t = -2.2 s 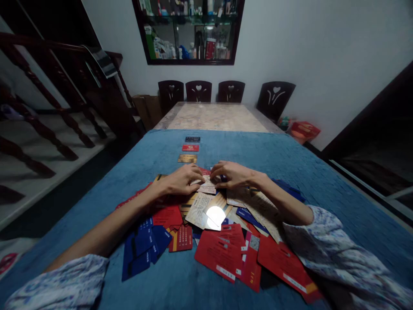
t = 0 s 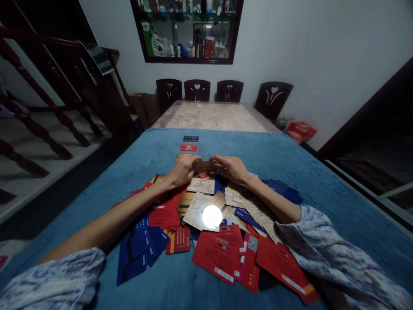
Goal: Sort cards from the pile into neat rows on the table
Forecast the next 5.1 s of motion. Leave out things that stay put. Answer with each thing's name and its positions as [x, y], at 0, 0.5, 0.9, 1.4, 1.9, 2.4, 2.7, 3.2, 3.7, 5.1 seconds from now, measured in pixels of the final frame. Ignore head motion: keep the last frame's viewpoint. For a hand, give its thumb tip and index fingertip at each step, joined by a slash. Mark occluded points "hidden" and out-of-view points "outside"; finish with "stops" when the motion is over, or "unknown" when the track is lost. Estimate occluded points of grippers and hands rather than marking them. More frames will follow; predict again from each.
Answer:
beige printed card: [204, 165] [204, 164] [205, 163] [207, 160] [210, 152] [210, 139] [208, 137] [207, 138] [208, 138] [210, 137]
left hand: [193, 169]/[202, 163] [194, 170]/[202, 163] [195, 169]/[203, 161] [200, 167]/[204, 158] [203, 159]/[206, 150] [203, 148]/[204, 141] [202, 144]/[204, 140] [202, 144]/[203, 139] [202, 143]/[204, 140] [208, 145]/[211, 149]
right hand: [216, 166]/[209, 161] [215, 170]/[208, 161] [215, 171]/[209, 159] [216, 169]/[211, 160] [219, 160]/[215, 151] [218, 146]/[216, 144] [215, 143]/[213, 142] [213, 142]/[212, 141] [213, 143]/[213, 143] [225, 144]/[219, 145]

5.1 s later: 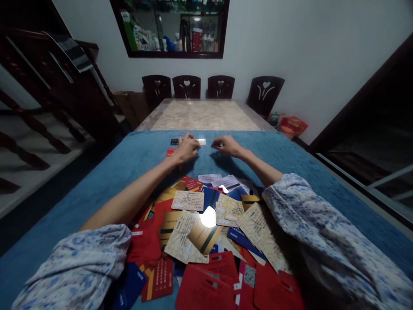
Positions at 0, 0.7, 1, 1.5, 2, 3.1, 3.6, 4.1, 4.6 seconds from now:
lavender card: [225, 182] [225, 182] [224, 182] [223, 178] [221, 175] [217, 168] [218, 168] [219, 165] [210, 160]
left hand: [198, 150]/[201, 153] [212, 179]/[219, 183] [209, 188]/[223, 192] [211, 183]/[218, 186] [214, 180]/[216, 181] [207, 170]/[215, 165] [208, 173]/[214, 164] [211, 174]/[214, 162] [204, 168]/[206, 158]
right hand: [216, 147]/[210, 149] [230, 177]/[228, 180] [230, 186]/[227, 186] [229, 183]/[224, 179] [228, 180]/[222, 178] [229, 171]/[220, 163] [227, 173]/[219, 161] [226, 173]/[219, 158] [219, 167]/[214, 155]

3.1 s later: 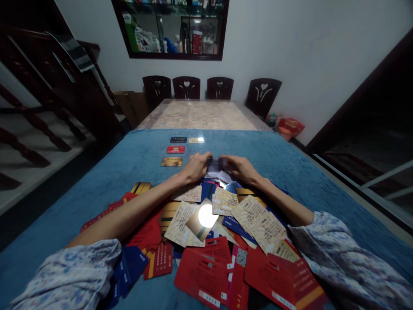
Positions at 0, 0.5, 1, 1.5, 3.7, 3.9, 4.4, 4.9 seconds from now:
lavender card: [215, 164] [215, 164] [216, 162] [208, 157] [198, 148] stops
left hand: [205, 166]/[212, 161] [206, 169]/[212, 161] [208, 170]/[212, 159] [202, 164]/[204, 155] [190, 154]/[194, 151] [190, 154]/[195, 151] [192, 155]/[197, 153] [198, 167]/[205, 168]
right hand: [225, 167]/[217, 160] [224, 169]/[216, 158] [223, 169]/[217, 155] [216, 164]/[211, 152] [201, 154]/[204, 152] [204, 154]/[204, 152] [209, 154]/[204, 150] [214, 162]/[209, 164]

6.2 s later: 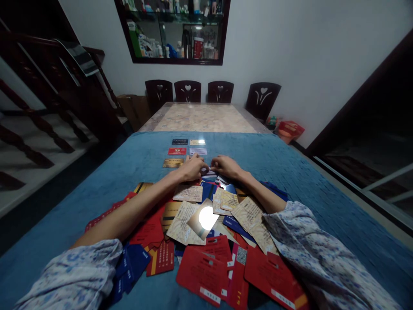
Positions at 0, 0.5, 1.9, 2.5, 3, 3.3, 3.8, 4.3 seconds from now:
lavender card: [209, 171] [209, 171] [208, 160] [206, 165] [206, 164] [205, 161] [200, 153] [199, 149]
left hand: [201, 173]/[209, 172] [208, 177]/[208, 172] [198, 165]/[209, 163] [195, 169]/[206, 163] [197, 169]/[202, 165] [197, 170]/[199, 165] [194, 162]/[195, 155] [192, 156]/[194, 151]
right hand: [212, 169]/[211, 168] [212, 175]/[209, 169] [214, 163]/[208, 161] [215, 171]/[208, 160] [213, 173]/[208, 160] [210, 171]/[208, 159] [206, 163]/[205, 152] [203, 157]/[204, 150]

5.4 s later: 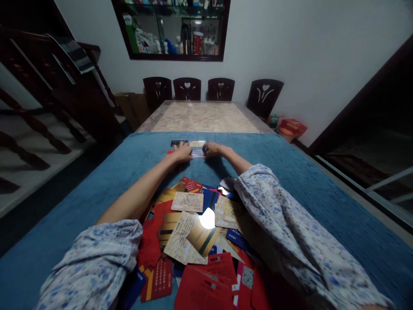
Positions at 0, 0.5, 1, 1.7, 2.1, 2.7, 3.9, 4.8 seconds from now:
lavender card: [227, 183] [227, 183] [227, 183] [227, 183] [226, 181] [222, 177] [212, 169] [211, 169]
left hand: [192, 159]/[191, 157] [192, 157]/[195, 157] [199, 164]/[204, 160] [212, 186]/[231, 189] [211, 182]/[224, 181] [214, 180]/[215, 183] [200, 173]/[209, 166] [203, 177]/[207, 169]
right hand: [204, 159]/[203, 153] [205, 158]/[202, 148] [214, 162]/[210, 159] [229, 171]/[225, 172] [226, 174]/[223, 175] [225, 184]/[221, 178] [221, 173]/[213, 164] [218, 177]/[213, 164]

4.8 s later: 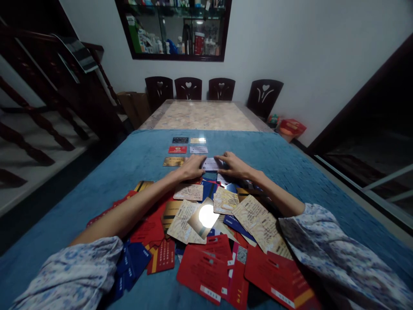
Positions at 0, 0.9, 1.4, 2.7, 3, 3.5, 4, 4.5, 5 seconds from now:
lavender card: [210, 164] [201, 152] stops
left hand: [203, 171]/[207, 163] [193, 159]/[196, 153] [192, 155]/[194, 150] [191, 153]/[194, 151] [188, 157]/[194, 152] [186, 170]/[192, 164] [182, 189]/[188, 189] [182, 193]/[188, 191] [181, 189]/[186, 188]
right hand: [217, 171]/[212, 159] [207, 159]/[208, 153] [204, 155]/[206, 151] [205, 154]/[205, 148] [207, 154]/[205, 148] [205, 164]/[201, 163] [197, 190]/[193, 189] [196, 196]/[193, 192] [197, 189]/[194, 188]

